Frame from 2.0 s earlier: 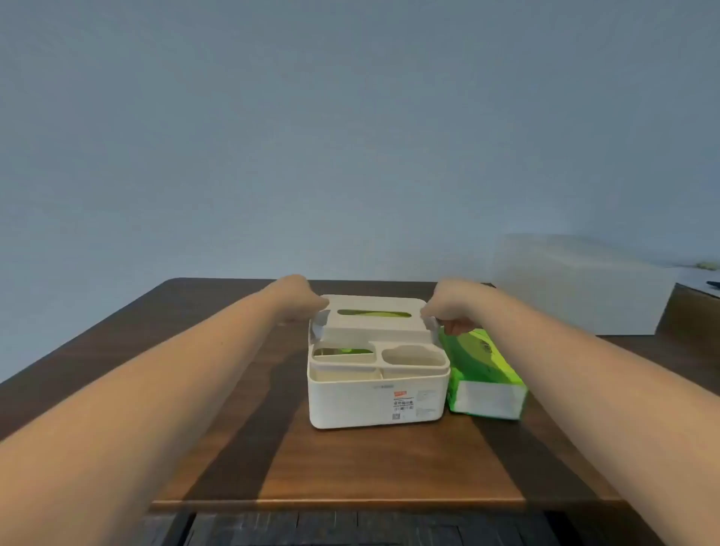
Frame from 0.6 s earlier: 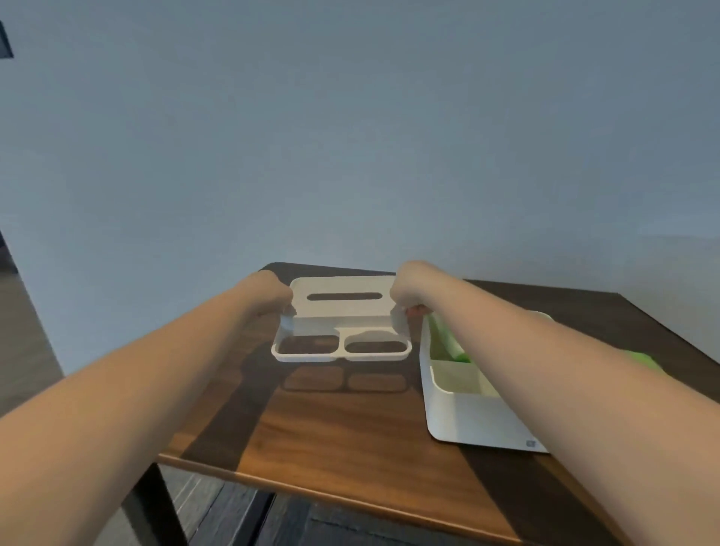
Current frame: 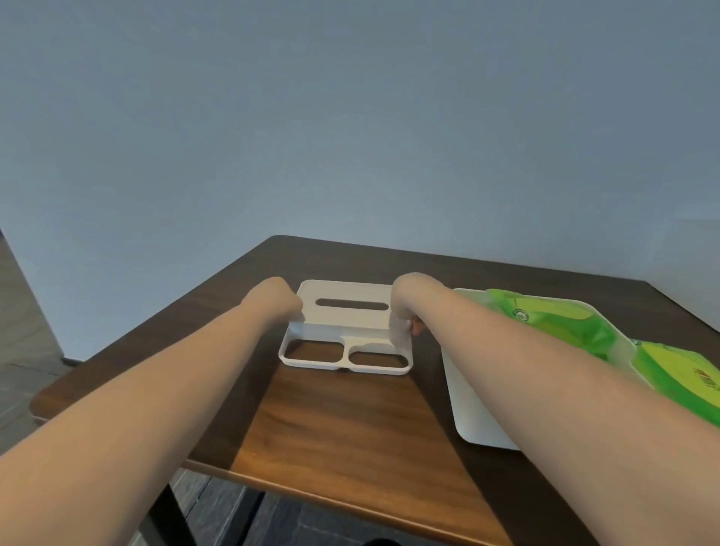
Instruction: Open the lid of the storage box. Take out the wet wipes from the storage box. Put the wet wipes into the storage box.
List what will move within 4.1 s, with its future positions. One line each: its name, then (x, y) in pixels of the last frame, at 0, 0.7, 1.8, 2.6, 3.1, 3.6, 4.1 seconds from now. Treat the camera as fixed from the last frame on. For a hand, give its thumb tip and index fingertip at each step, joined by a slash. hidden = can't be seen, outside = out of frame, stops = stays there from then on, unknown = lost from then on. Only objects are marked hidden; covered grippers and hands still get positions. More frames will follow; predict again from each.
white slotted box lid: (349, 325) (367, 339) stops
flat green wet wipes pack: (554, 319) (554, 319) (547, 321) (453, 267) (441, 292) (457, 293) (457, 293)
thick green wet wipes pack: (681, 377) (681, 377) (685, 416) (639, 283) (540, 306) (546, 335) (547, 327)
left hand: (293, 314)/(287, 310) (306, 285)/(306, 288) (487, 281)/(486, 286) (412, 254)/(416, 254) (412, 278)/(410, 282) (402, 280)/(401, 283) (369, 269)/(366, 271)
right hand: (409, 317)/(415, 318) (419, 282)/(421, 297) (614, 370)/(661, 330) (605, 263)/(631, 207) (521, 316)/(480, 248) (524, 351)/(471, 287) (478, 305)/(457, 278)

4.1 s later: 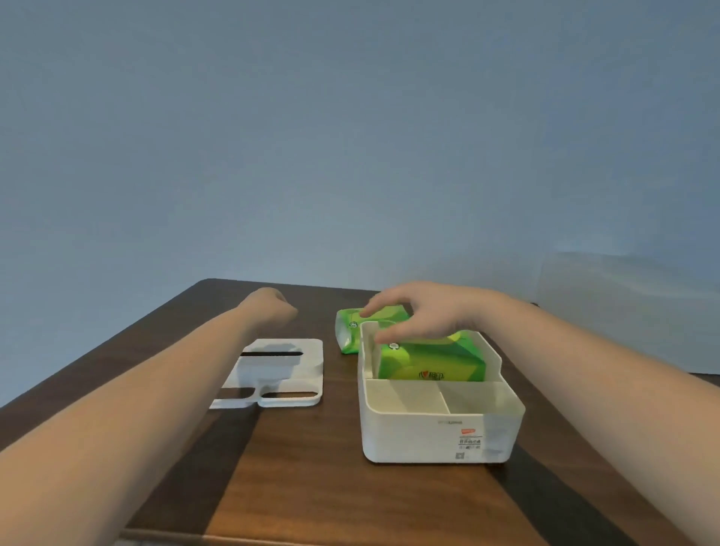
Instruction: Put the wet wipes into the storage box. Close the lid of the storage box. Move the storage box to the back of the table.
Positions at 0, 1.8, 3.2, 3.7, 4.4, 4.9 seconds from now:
white slotted box lid: (272, 371) (328, 315) (429, 356) stops
left hand: (288, 309)/(287, 311) (255, 311)/(262, 316) (360, 342)/(366, 336) (353, 338)/(361, 342) (358, 342)/(365, 342) (377, 334)/(370, 341)
right hand: (372, 336)/(358, 313) (387, 291)/(386, 285) (495, 355)/(484, 352) (487, 346)/(473, 345) (479, 345)/(474, 347) (487, 333)/(484, 351)

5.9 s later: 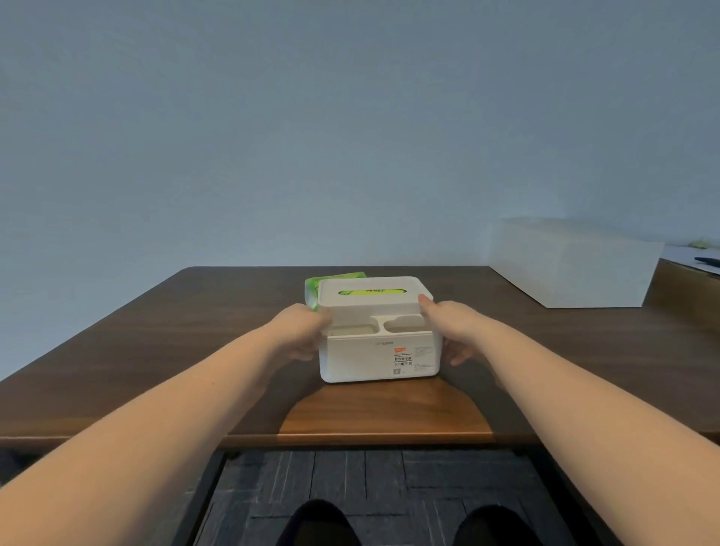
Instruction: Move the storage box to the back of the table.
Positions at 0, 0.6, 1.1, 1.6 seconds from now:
white slotted box lid: (376, 305) (404, 294) (464, 268) (479, 250)
white storage box: (379, 343) (405, 330) (467, 297) (481, 273)
thick green wet wipes pack: (372, 293) (402, 281) (461, 258) (475, 242)
left hand: (329, 323)/(323, 331) (359, 308)/(353, 327) (418, 280)/(418, 287) (439, 263)/(442, 269)
right hand: (421, 296)/(428, 316) (461, 333)/(455, 327) (511, 305)/(508, 297) (520, 269)/(516, 270)

